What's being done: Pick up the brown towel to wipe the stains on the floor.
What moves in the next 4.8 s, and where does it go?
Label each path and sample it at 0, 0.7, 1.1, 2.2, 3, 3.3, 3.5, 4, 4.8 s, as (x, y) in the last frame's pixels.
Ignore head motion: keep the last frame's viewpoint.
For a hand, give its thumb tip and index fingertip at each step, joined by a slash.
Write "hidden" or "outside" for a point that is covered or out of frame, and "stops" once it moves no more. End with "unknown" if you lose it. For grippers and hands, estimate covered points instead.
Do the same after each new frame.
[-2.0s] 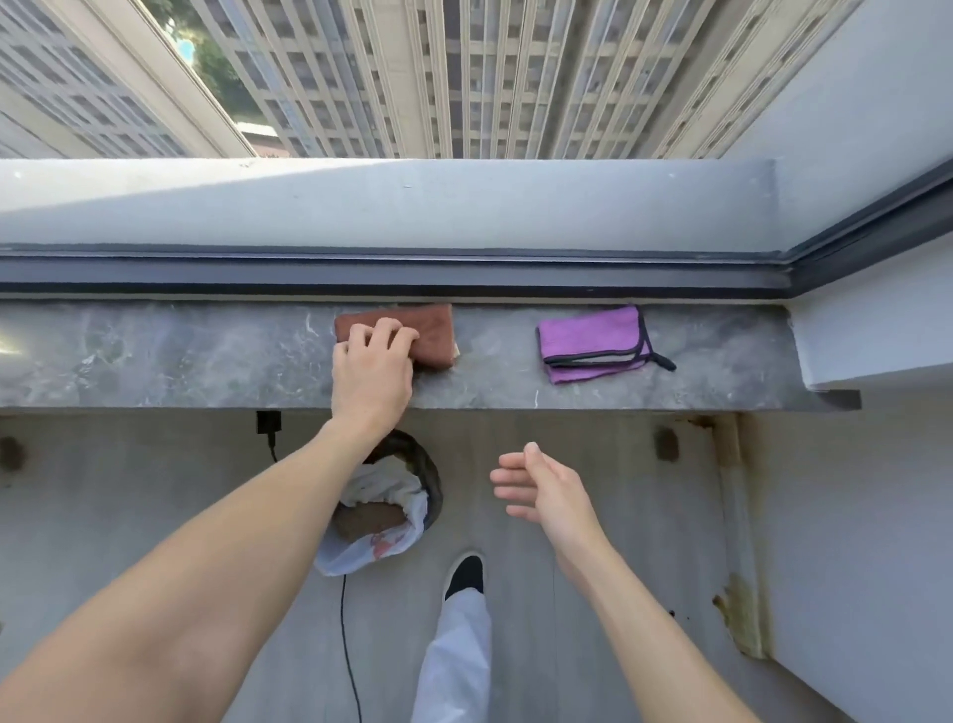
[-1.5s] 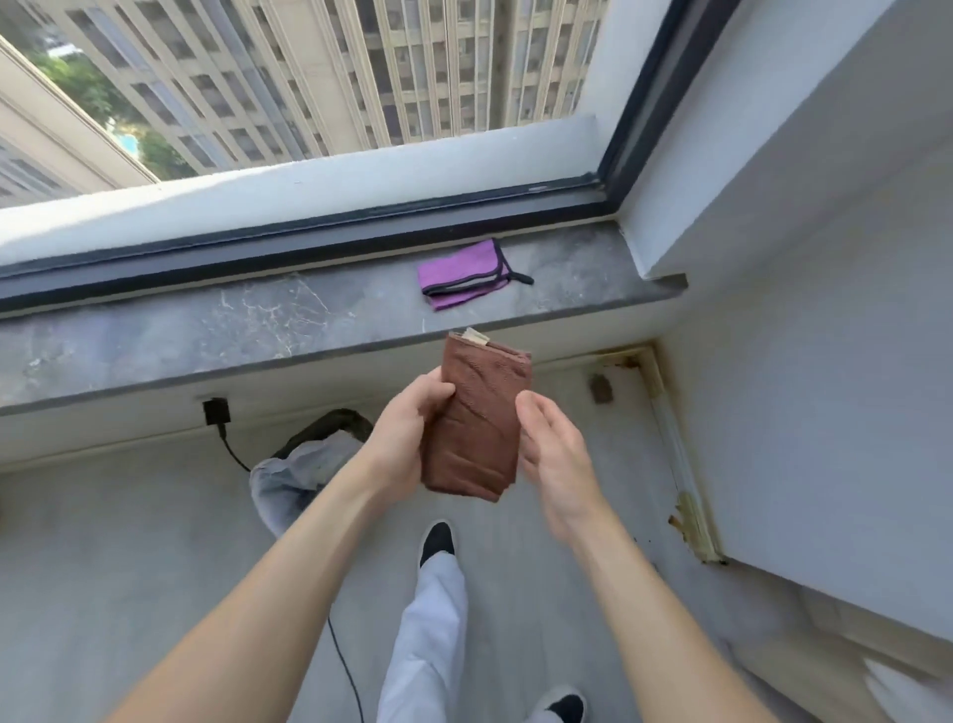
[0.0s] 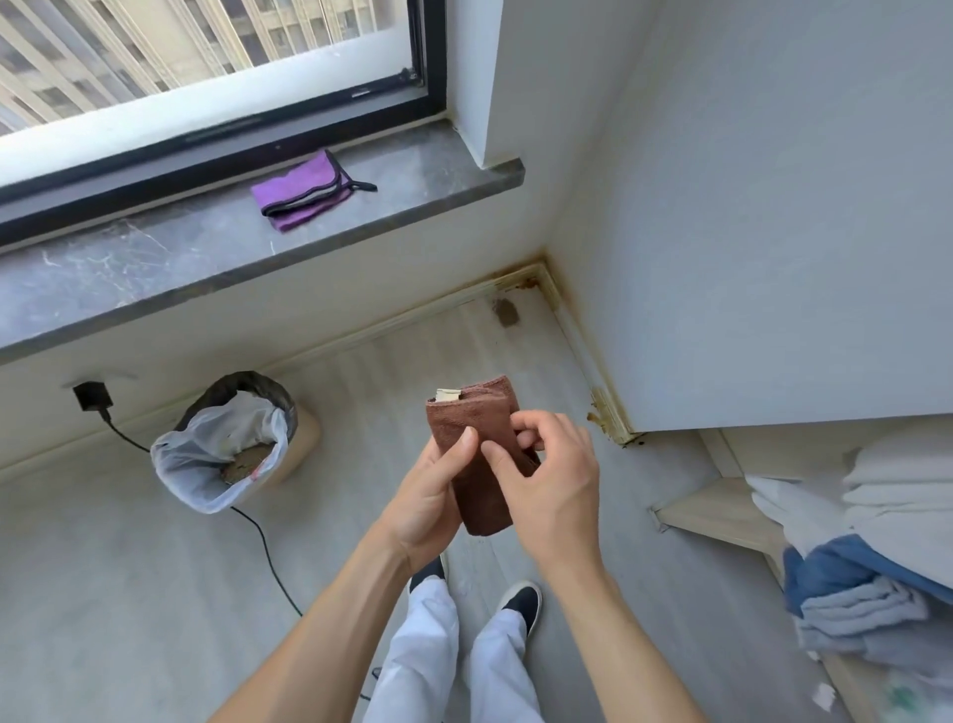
brown towel: (478, 452) (496, 467) (502, 463) (585, 442) (543, 467) (534, 467) (533, 466) (544, 460) (635, 491)
left hand: (485, 423)/(497, 420) (484, 421)/(521, 421) (501, 422)/(529, 419) (562, 408)/(579, 417) (522, 461)/(522, 436) (527, 466)/(529, 451) (524, 464)/(521, 455) (545, 463)/(542, 458) (550, 462)/(552, 461)
right hand: (485, 446)/(508, 424) (500, 435)/(523, 386) (512, 434)/(554, 375) (581, 451)/(587, 439) (550, 478)/(561, 476) (545, 471)/(549, 464) (543, 466)/(549, 459) (558, 461)/(575, 456) (639, 483)/(640, 477)

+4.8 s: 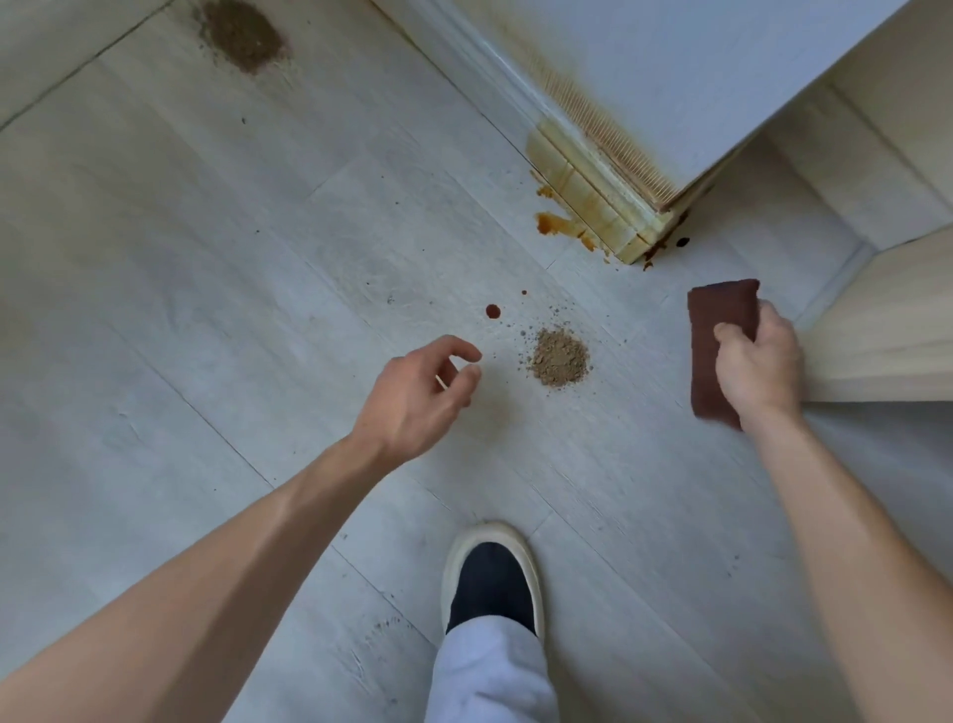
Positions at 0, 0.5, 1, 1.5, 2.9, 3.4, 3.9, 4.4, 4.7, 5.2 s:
brown towel: (721, 352) (622, 282) (571, 283) (536, 314) (355, 398) (345, 283) (390, 225) (366, 480) (178, 210) (307, 518)
left hand: (476, 362)/(481, 359) (440, 339)/(444, 344) (360, 319)/(359, 332) (336, 355)/(346, 353) (195, 361)/(211, 359) (199, 371)/(217, 371) (202, 365)/(222, 367) (79, 386)/(108, 385) outside outside
right hand: (723, 327)/(719, 313) (634, 283)/(628, 256) (571, 282)/(561, 264) (541, 304)/(522, 298) (355, 396)/(330, 394) (340, 286)/(328, 259) (408, 228)/(392, 203) (362, 477)/(353, 482) (195, 214)/(188, 188) (298, 558)/(315, 560)

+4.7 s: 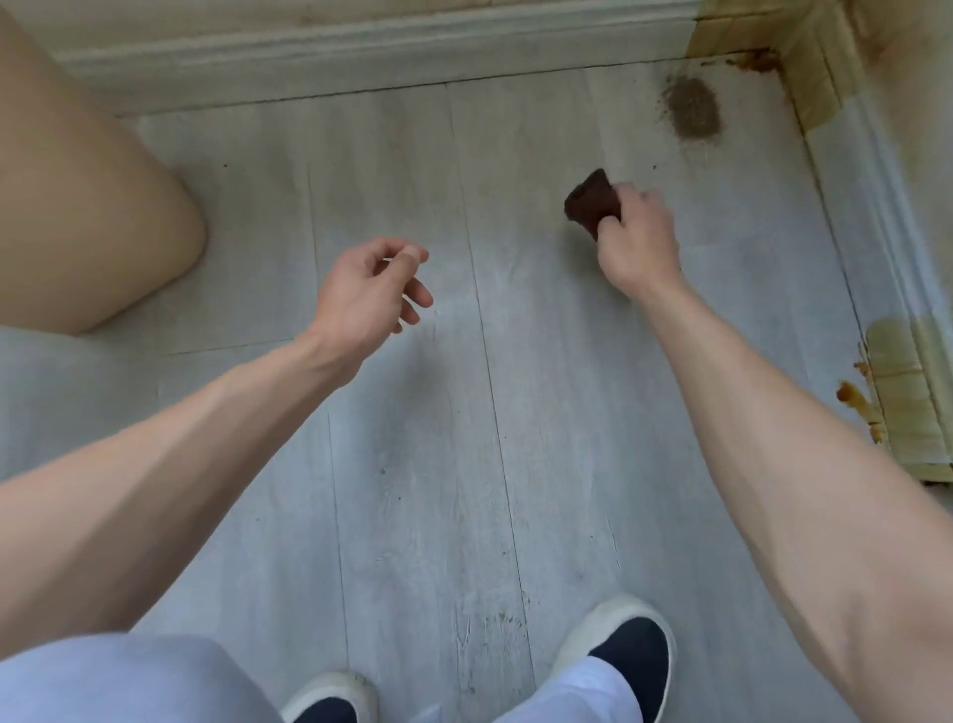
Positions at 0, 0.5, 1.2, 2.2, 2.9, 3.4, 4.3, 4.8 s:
brown towel: (597, 207) (528, 490) (618, 556) (650, 430) (717, 466) (771, 371) (546, 267) (772, 441)
beige trash bin with plastic liner: (82, 201) (82, 201) (82, 201) (82, 201) (82, 201) (82, 201) outside (447, 170)
left hand: (411, 252)/(425, 258) (387, 268)/(403, 278) (539, 348)/(546, 365) (606, 355)/(608, 372) (657, 394)/(655, 411) (666, 334)/(664, 344) outside (698, 209)/(692, 204)
right hand: (616, 220)/(609, 196) (517, 519)/(501, 526) (604, 597)/(598, 605) (622, 471)/(620, 475) (710, 472)/(676, 460) (799, 375)/(770, 347) (530, 190)/(514, 191) (805, 373)/(761, 375)

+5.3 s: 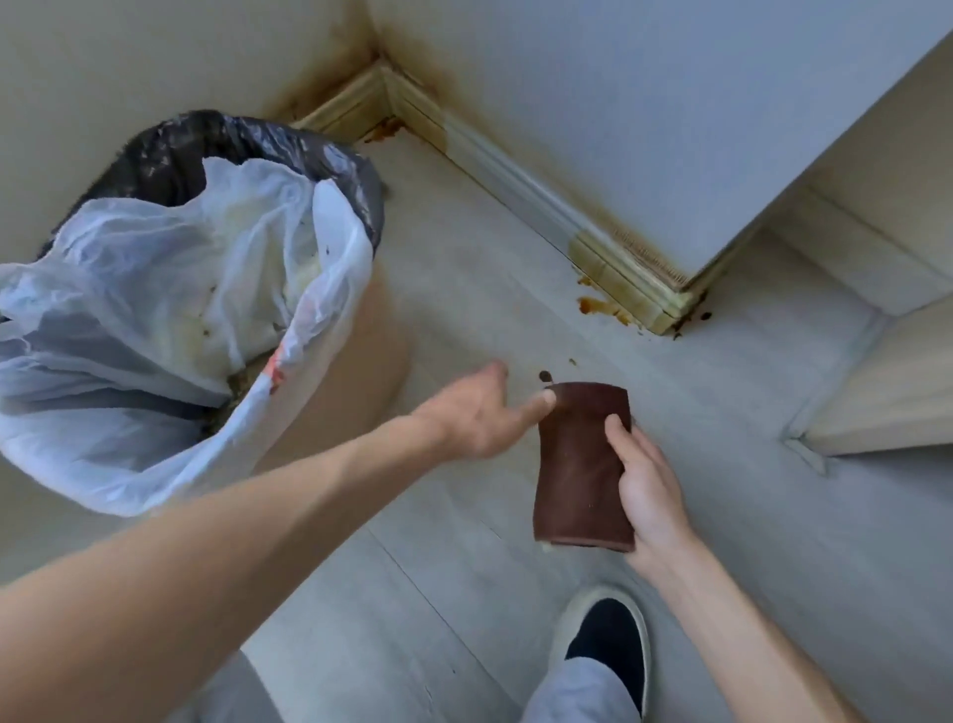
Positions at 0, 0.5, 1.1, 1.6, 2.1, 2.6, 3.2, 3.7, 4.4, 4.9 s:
brown towel: (584, 465) (683, 452) (643, 396) (607, 393) (677, 431) (622, 436) (584, 428) (575, 437) (607, 437) (384, 172)
left hand: (557, 387)/(513, 386) (525, 442)/(517, 448) (517, 428)/(505, 444) (519, 430)/(506, 446) (521, 433)/(506, 448) (519, 433)/(504, 449) (519, 432)/(505, 448) (517, 427)/(503, 447) (528, 354)/(523, 375) outside/(54, 172)
right hand: (609, 414)/(590, 411) (679, 444)/(679, 421) (655, 388)/(642, 356) (636, 393)/(605, 376) (688, 421)/(669, 395) (625, 417)/(644, 396) (583, 451)/(595, 378) (582, 442)/(572, 406) (608, 431)/(610, 409) (400, 160)/(326, 79)

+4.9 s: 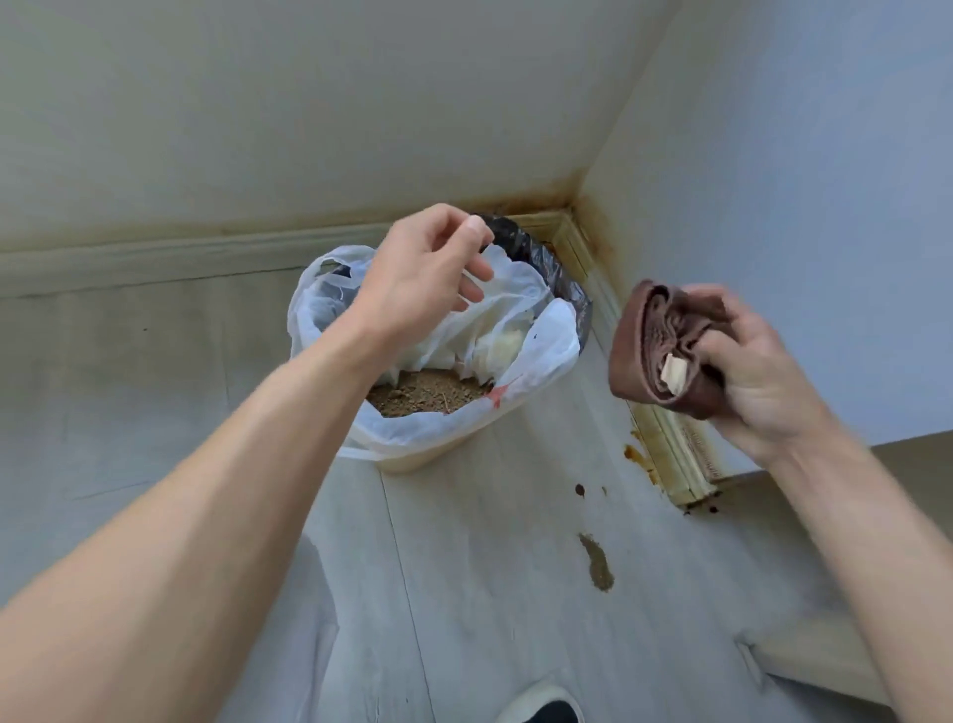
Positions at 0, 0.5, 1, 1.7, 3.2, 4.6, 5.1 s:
brown towel: (666, 350) (490, 307) (491, 298) (505, 285) (516, 286) (536, 264) (540, 272)
left hand: (474, 225)/(485, 247) (461, 282)/(457, 269) (424, 278)/(453, 261) (455, 350)/(459, 347) (465, 365)/(468, 356) (477, 382)/(493, 325) (476, 380)/(476, 347)
right hand: (673, 347)/(673, 303) (484, 279)/(500, 268) (498, 281)/(481, 300) (502, 248)/(479, 279) (529, 252)/(504, 275) (553, 234)/(517, 254) (561, 228)/(533, 247)

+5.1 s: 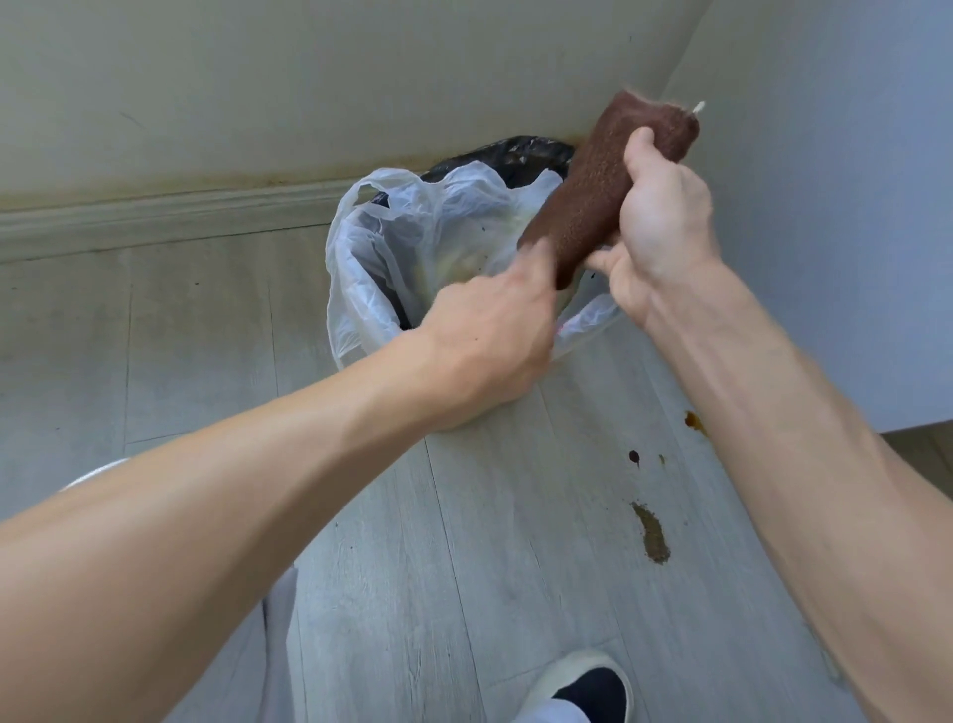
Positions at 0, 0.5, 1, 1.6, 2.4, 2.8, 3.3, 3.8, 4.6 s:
brown towel: (606, 188) (614, 184) (545, 216) (569, 200) (769, 479) (730, 530) (760, 695) (662, 538) (658, 490)
left hand: (528, 315)/(528, 281) (539, 253)/(579, 202) (516, 152)/(523, 197) (554, 131)/(514, 162) (779, 442)/(769, 469) (730, 479)/(708, 512) (597, 494)/(593, 516) (582, 482)/(584, 505) (575, 478)/(577, 502)
right hand: (635, 129)/(599, 158) (629, 118)/(579, 167) (597, 131)/(535, 165) (584, 150)/(563, 172) (828, 446)/(794, 454) (747, 497)/(733, 497) (783, 672)/(798, 694) (687, 520)/(695, 525) (669, 511)/(666, 487)

